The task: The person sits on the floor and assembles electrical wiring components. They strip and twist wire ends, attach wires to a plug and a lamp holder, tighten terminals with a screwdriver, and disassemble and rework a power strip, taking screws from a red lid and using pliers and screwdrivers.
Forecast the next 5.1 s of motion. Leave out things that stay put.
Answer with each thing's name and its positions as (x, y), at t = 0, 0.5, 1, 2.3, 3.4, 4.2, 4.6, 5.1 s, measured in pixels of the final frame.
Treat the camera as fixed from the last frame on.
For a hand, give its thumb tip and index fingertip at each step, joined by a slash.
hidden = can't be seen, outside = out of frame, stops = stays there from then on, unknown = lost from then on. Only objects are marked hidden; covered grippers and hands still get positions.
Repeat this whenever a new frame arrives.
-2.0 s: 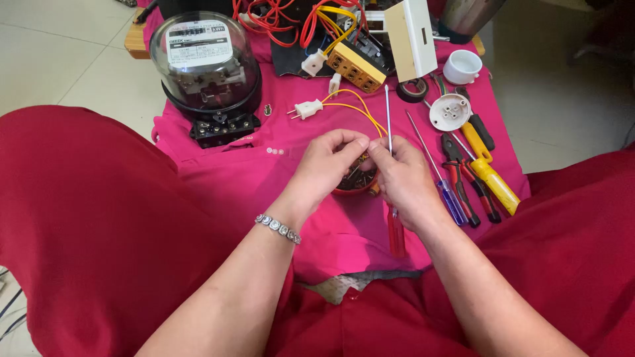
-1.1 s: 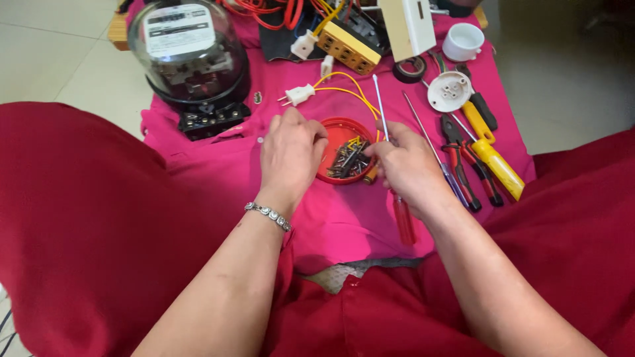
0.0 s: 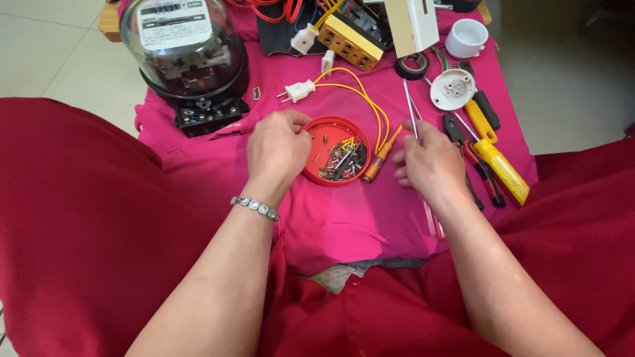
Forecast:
red-handled screwdriver: (422, 161) (421, 144) (419, 155) (407, 152) (395, 156) (397, 211) (387, 203) (383, 196)
white plug with short yellow wires: (300, 90) (300, 90) (300, 90) (373, 115) (299, 96) (312, 106) stops
red lid holding screws: (335, 151) (324, 160) (342, 169) stops
small orange tester screwdriver: (382, 155) (392, 139) hidden hidden (414, 150) stops
left hand: (301, 137)/(310, 128) (292, 143)/(301, 135) (313, 129)/(302, 108) (362, 136)/(367, 127) (303, 111)/(292, 105) (320, 124)/(310, 114) (315, 123)/(307, 113) (310, 126)/(305, 117)
right hand: (411, 140)/(405, 129) (398, 155)/(421, 138) (403, 151)/(400, 140) (396, 102)/(382, 118) (390, 156)/(390, 128) (392, 210)/(380, 192) (389, 218)/(379, 184) (377, 208)/(372, 178)

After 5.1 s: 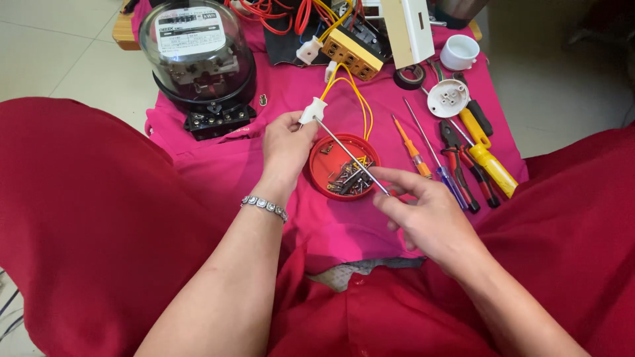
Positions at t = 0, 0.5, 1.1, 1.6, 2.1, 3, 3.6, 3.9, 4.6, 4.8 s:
red-handled screwdriver: (382, 189) (381, 186) (374, 176) (379, 183) (381, 183) (376, 185) (380, 182) (383, 184) (384, 175) (380, 177)
red lid holding screws: (344, 167) (344, 167) (344, 167) (344, 167) (344, 167) (344, 167) (344, 167) (342, 163) (338, 150) (340, 151)
left hand: (313, 125)/(307, 118) (314, 126)/(307, 115) (311, 121)/(305, 108) (316, 125)/(315, 112) (321, 130)/(321, 115) (314, 123)/(317, 110) (320, 136)/(314, 118) (315, 144)/(314, 127) (317, 128)/(315, 113) (314, 129)/(314, 112)
right hand: (377, 201)/(371, 173) (376, 195)/(372, 170) (391, 178)/(367, 166) (394, 182)/(368, 175) (387, 191)/(377, 173) (388, 202)/(372, 180) (391, 196)/(379, 185) (387, 201)/(381, 180) (387, 190)/(384, 166) (392, 181)/(380, 182)

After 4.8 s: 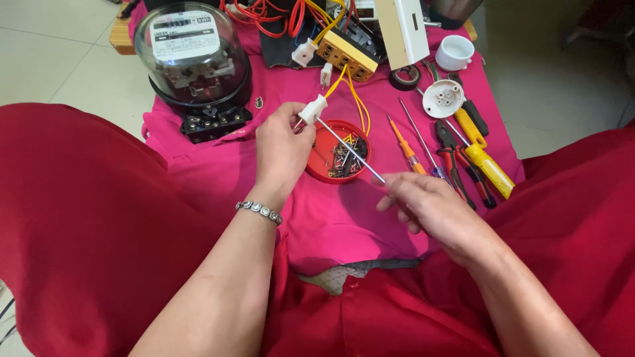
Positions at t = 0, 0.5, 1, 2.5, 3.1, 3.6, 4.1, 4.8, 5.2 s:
white plug with short yellow wires: (314, 109) (311, 109) (313, 113) (326, 120) (326, 122) (324, 118) (326, 125) (320, 118) (321, 115)
left hand: (311, 130)/(311, 113) (309, 131)/(311, 113) (307, 133)/(312, 115) (317, 139)/(324, 121) (312, 141)/(321, 123) (313, 137)/(319, 121) (308, 139)/(320, 124) (316, 137)/(317, 120) (318, 135)/(319, 120)
right hand: (390, 181)/(378, 182) (387, 193)/(384, 175) (388, 190)/(392, 167) (383, 193)/(381, 193) (384, 189)/(375, 189) (377, 195)/(372, 186) (379, 195)/(374, 187) (379, 186)/(370, 182) (380, 185)/(370, 184)

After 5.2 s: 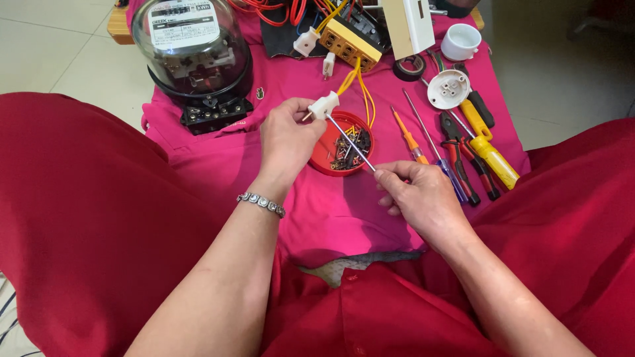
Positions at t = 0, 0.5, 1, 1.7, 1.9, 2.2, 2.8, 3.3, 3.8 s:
red-handled screwdriver: (375, 172) (375, 170) (374, 172) (372, 176) (372, 177) (378, 172) (381, 177) (383, 177) (387, 176)
right hand: (382, 176)/(372, 175) (383, 176)/(373, 175) (381, 178)/(371, 178) (379, 177)/(368, 188) (377, 181)/(370, 184) (371, 172)/(368, 178) (372, 161)/(367, 168) (373, 164)/(367, 170) (374, 169)/(368, 162)

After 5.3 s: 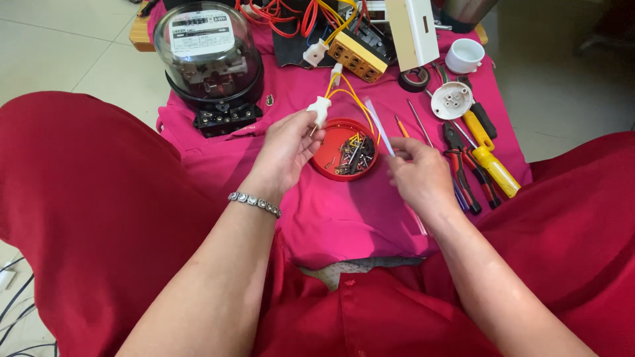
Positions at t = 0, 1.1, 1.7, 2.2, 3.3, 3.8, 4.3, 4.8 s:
red-handled screwdriver: (397, 167) (385, 175) stops
white plug with short yellow wires: (319, 111) (326, 111) (326, 111) (337, 118) (329, 123) (330, 125) (300, 93) (302, 89)
small orange tester screwdriver: (405, 134) (365, 123) (354, 142) (362, 145) (376, 137) (422, 141) (380, 135) (380, 135)
left hand: (317, 113)/(316, 111) (333, 124)/(322, 113) (331, 127)/(323, 116) (339, 133)/(339, 119) (332, 130)/(328, 133) (331, 132)/(327, 130) (302, 107)/(300, 100) (306, 100)/(305, 95)
right hand: (393, 160)/(389, 147) (376, 140)/(364, 114) (358, 151)/(352, 136) (365, 151)/(359, 143) (388, 145)/(380, 138) (425, 147)/(423, 139) (372, 159)/(361, 155) (351, 157)/(339, 154)

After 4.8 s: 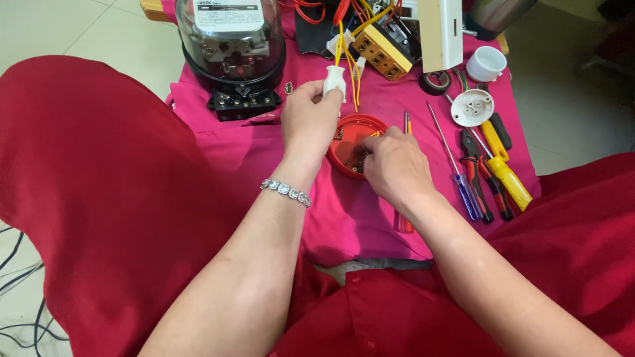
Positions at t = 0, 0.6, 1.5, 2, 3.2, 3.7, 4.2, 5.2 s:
white plug with short yellow wires: (334, 82) (337, 82) (338, 85) (338, 85) (339, 89) (344, 91) (385, 108) (379, 97)
left hand: (339, 94)/(336, 89) (342, 92)/(336, 88) (343, 96)/(339, 91) (342, 97)/(339, 91) (343, 98)/(339, 94) (349, 104)/(345, 96) (385, 115)/(366, 87) (374, 90)/(370, 82)
right hand: (374, 157)/(360, 152) (370, 155)/(359, 152) (372, 158)/(362, 156) (378, 161)/(361, 156) (368, 159)/(354, 154) (391, 143)/(382, 133) (405, 102)/(397, 109) (383, 115)/(379, 117)

